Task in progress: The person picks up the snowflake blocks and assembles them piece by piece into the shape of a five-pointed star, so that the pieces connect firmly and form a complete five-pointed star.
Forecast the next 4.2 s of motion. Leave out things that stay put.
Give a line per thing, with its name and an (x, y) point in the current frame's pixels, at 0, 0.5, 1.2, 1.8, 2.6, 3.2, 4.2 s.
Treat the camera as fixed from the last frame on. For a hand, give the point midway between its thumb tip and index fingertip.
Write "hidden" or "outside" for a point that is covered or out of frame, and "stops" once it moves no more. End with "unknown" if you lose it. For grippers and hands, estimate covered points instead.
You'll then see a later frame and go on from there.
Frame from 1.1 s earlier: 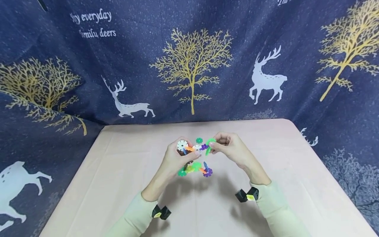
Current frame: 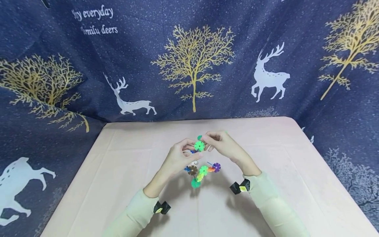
multicolored snowflake block star assembly: (200, 165) (195, 166) (193, 169) (193, 169) (194, 166) stops
right hand: (201, 141) (197, 142) (194, 150) (195, 151) (200, 148) (205, 153) (201, 157)

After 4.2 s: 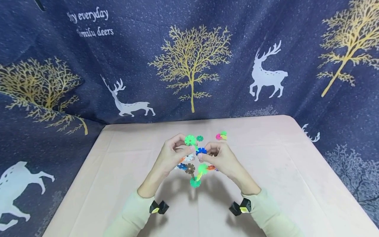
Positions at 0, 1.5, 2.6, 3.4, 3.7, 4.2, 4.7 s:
dark blue snowflake block: (201, 152) (198, 153) (194, 151) stops
right hand: (200, 158) (201, 160) (215, 136) (224, 130) (222, 131) (217, 135) (218, 137)

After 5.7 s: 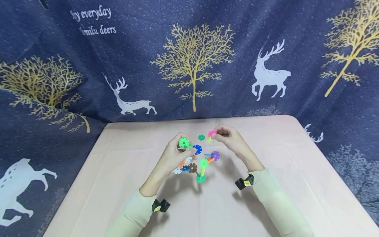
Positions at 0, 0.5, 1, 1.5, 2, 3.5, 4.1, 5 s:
multicolored snowflake block star assembly: (197, 163) (196, 159) (196, 158) (197, 158) (198, 157) (199, 166) (196, 166) (189, 166)
dark blue snowflake block: (197, 149) (195, 145) (195, 145) (197, 145) (198, 145) hidden (188, 164) (182, 164)
pink, yellow and green snowflake piece: (211, 135) (209, 138) (207, 140) (208, 141) (209, 140) (196, 151) (192, 151) (186, 150)
left hand: (192, 148) (190, 144) (190, 143) (192, 144) (193, 144) (199, 154) (194, 154) (187, 154)
right hand: (212, 135) (212, 138) (211, 140) (211, 142) (211, 141) (199, 151) (201, 133) (200, 136)

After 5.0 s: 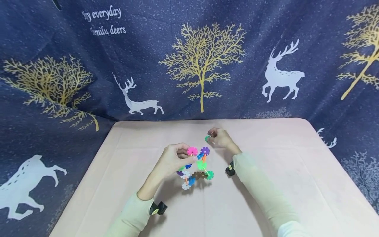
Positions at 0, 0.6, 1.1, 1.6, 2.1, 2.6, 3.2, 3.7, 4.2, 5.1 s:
multicolored snowflake block star assembly: (195, 169) (195, 168) (198, 168) (200, 170) (204, 172) (205, 170) (204, 168) (205, 166) stops
dark blue snowflake block: (188, 166) (188, 165) (190, 165) (193, 167) (196, 168) (197, 165) (197, 161) (197, 158) (197, 155) (200, 157)
pink, yellow and green snowflake piece: (192, 152) (192, 151) (194, 152) (198, 153) (202, 154) (202, 151) (199, 147) (198, 143) stops
teal green snowflake block: (207, 138) (209, 138) (210, 141) (203, 136) (199, 138) (209, 143) (211, 154) stops
left hand: (194, 156) (194, 156) (196, 156) (199, 157) (203, 157) (203, 156) (201, 150) (199, 146) (199, 145) (203, 145)
right hand: (207, 137) (208, 139) (210, 141) (203, 136) (200, 138) (209, 145) (212, 156) stops

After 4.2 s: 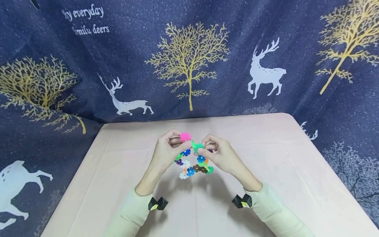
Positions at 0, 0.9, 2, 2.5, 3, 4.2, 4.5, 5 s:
left hand: (188, 142) (192, 142) (195, 136) (193, 138) (192, 138) (191, 137) (192, 139) (193, 144)
right hand: (200, 150) (201, 150) (203, 147) (202, 151) (207, 151) (208, 146) (209, 144) (207, 143)

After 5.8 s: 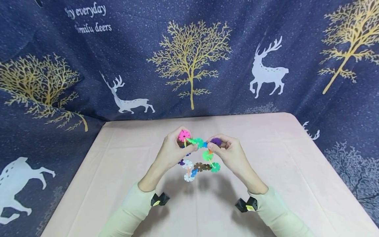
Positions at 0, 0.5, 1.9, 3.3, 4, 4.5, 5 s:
multicolored snowflake block star assembly: (198, 157) (199, 157) (200, 157) (204, 147) (198, 148) stops
dark blue snowflake block: hidden hidden (190, 154) (197, 139) (191, 140) stops
pink, yellow and green snowflake piece: (185, 137) (187, 138) (190, 137) (202, 128) (197, 129) stops
teal green snowflake block: (199, 143) (199, 146) (202, 145) (211, 136) (204, 138) stops
left hand: (193, 144) (193, 146) (196, 146) (182, 142) (177, 141) stops
right hand: (207, 144) (208, 145) (207, 145) (219, 136) (218, 139) (216, 137) (214, 138)

